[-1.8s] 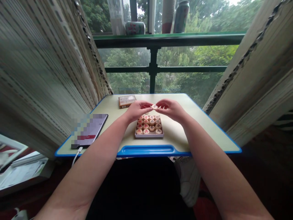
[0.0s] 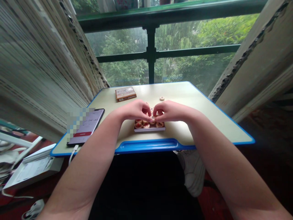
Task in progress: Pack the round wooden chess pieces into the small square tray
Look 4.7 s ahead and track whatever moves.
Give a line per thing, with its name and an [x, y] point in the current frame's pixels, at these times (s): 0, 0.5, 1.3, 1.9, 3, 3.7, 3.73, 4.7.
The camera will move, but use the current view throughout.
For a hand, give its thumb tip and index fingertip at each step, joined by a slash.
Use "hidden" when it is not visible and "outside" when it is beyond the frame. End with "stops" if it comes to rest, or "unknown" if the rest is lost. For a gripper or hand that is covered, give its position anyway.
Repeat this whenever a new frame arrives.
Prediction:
round wooden chess piece: [162, 98] [162, 98] [162, 98] [162, 98] hidden [165, 104] [165, 103] [162, 102]
round wooden chess piece: hidden hidden hidden hidden [146, 105] [139, 105] [140, 104] hidden
left hand: [153, 122]/[150, 118] [153, 122]/[150, 119] [151, 116]/[152, 115] [149, 114]/[151, 115] [142, 99]/[141, 100] [140, 95]/[141, 105] [140, 96]/[141, 105] [140, 105]/[141, 102]
right hand: [154, 120]/[154, 118] [154, 120]/[155, 118] [156, 117]/[154, 116] [158, 114]/[154, 115] [158, 102]/[158, 104] [166, 102]/[165, 102] [166, 102]/[165, 102] [162, 102]/[162, 102]

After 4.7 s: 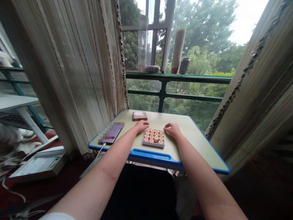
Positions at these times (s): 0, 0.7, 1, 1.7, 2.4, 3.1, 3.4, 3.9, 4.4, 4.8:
round wooden chess piece: [165, 128] [170, 130] [168, 134] [159, 137] hidden hidden hidden hidden hidden hidden
left hand: [149, 127]/[149, 125] [141, 128]/[144, 127] [140, 128]/[142, 125] [148, 136]/[149, 133] [153, 140]/[156, 135] [154, 140]/[155, 137] [154, 141]/[156, 137] [154, 143]/[154, 137] [154, 144]/[154, 142] [154, 144]/[155, 143]
right hand: [165, 128]/[165, 128] [170, 131]/[170, 131] [170, 134]/[169, 132] [158, 138]/[163, 127] [155, 139]/[158, 129] [156, 139]/[156, 136] [155, 140]/[156, 136] [156, 141]/[156, 138] stops

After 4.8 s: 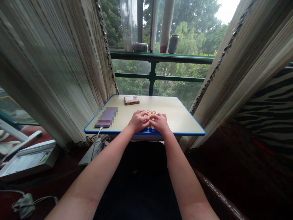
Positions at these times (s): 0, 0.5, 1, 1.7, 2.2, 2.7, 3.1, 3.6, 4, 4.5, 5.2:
left hand: [149, 121]/[150, 120] [149, 122]/[150, 120] [147, 120]/[148, 117] [142, 118]/[143, 115] [140, 115]/[141, 109] [139, 114]/[140, 110] [135, 114]/[136, 111] [136, 116]/[139, 113] [136, 115]/[137, 114] [135, 111]/[133, 110] [136, 99]/[133, 96]
right hand: [150, 120]/[150, 118] [153, 120]/[150, 119] [153, 120]/[151, 119] [154, 118]/[152, 117] [154, 117]/[154, 114] [155, 115]/[153, 116] [155, 116]/[153, 114] [154, 116]/[153, 115] [154, 117]/[153, 115] [149, 122]/[153, 110] [143, 114]/[148, 104]

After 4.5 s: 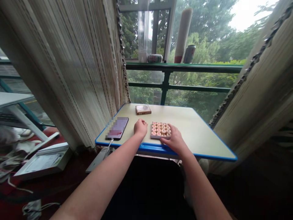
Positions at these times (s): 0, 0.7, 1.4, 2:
round wooden chess piece: hidden [147, 109] [158, 116] [160, 116]
left hand: [147, 123]/[145, 122] [148, 109]/[146, 107] [161, 116]/[159, 115] [161, 118]/[160, 117]
right hand: [162, 137]/[168, 123] [155, 127]/[161, 115] [159, 115]/[159, 116] [160, 115]/[160, 115]

